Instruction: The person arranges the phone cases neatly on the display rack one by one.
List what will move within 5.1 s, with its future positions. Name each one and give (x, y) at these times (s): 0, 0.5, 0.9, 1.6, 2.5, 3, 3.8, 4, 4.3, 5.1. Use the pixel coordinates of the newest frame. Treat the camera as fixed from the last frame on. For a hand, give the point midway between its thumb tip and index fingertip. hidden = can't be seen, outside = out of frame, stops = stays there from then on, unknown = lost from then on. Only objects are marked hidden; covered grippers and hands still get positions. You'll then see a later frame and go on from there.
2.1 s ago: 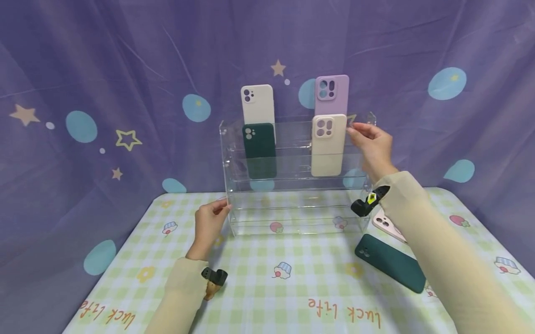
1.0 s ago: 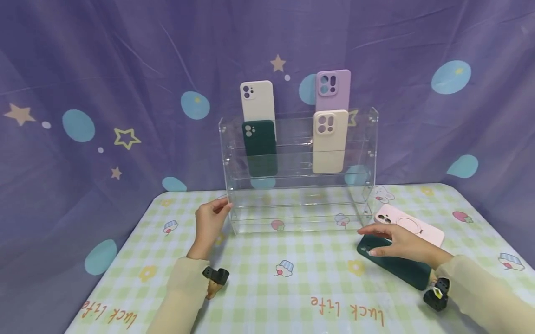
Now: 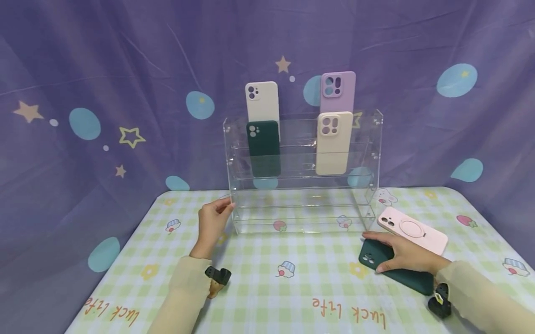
dark green phone case: (395, 273) (396, 274) (397, 266) (381, 248) (304, 176) (280, 153) (265, 172) (265, 177) stops
right hand: (363, 250) (361, 252) (363, 236) (356, 215) (310, 147) (290, 129) (268, 148) (267, 153) (266, 156) (268, 158)

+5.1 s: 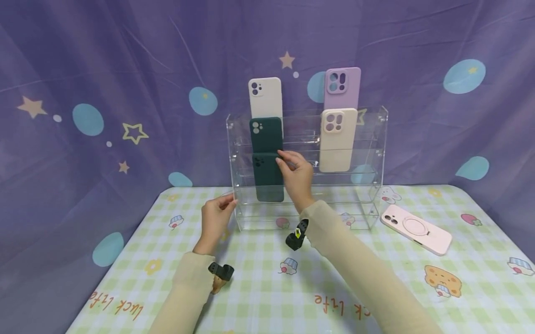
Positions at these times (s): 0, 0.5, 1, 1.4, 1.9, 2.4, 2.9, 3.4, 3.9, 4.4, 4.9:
pink phone case with ring stand: (415, 228) (415, 228) (415, 228) (415, 228) (415, 228) (415, 228) (408, 230) (406, 230) (413, 232) (424, 239) hidden
right hand: (271, 155) (272, 153) (287, 159) (336, 184) (391, 205) (386, 213) (385, 213) (384, 214) (395, 205) (405, 206) (399, 192)

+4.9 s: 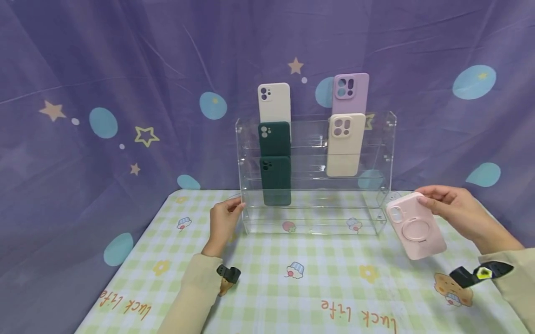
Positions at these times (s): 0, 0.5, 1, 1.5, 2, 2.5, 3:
pink phone case with ring stand: (415, 225) (389, 186) (361, 160) (351, 159) (343, 170) (342, 175) (342, 179)
right hand: (408, 197) (399, 159) (373, 131) (362, 135) (349, 144) (348, 151) (350, 155)

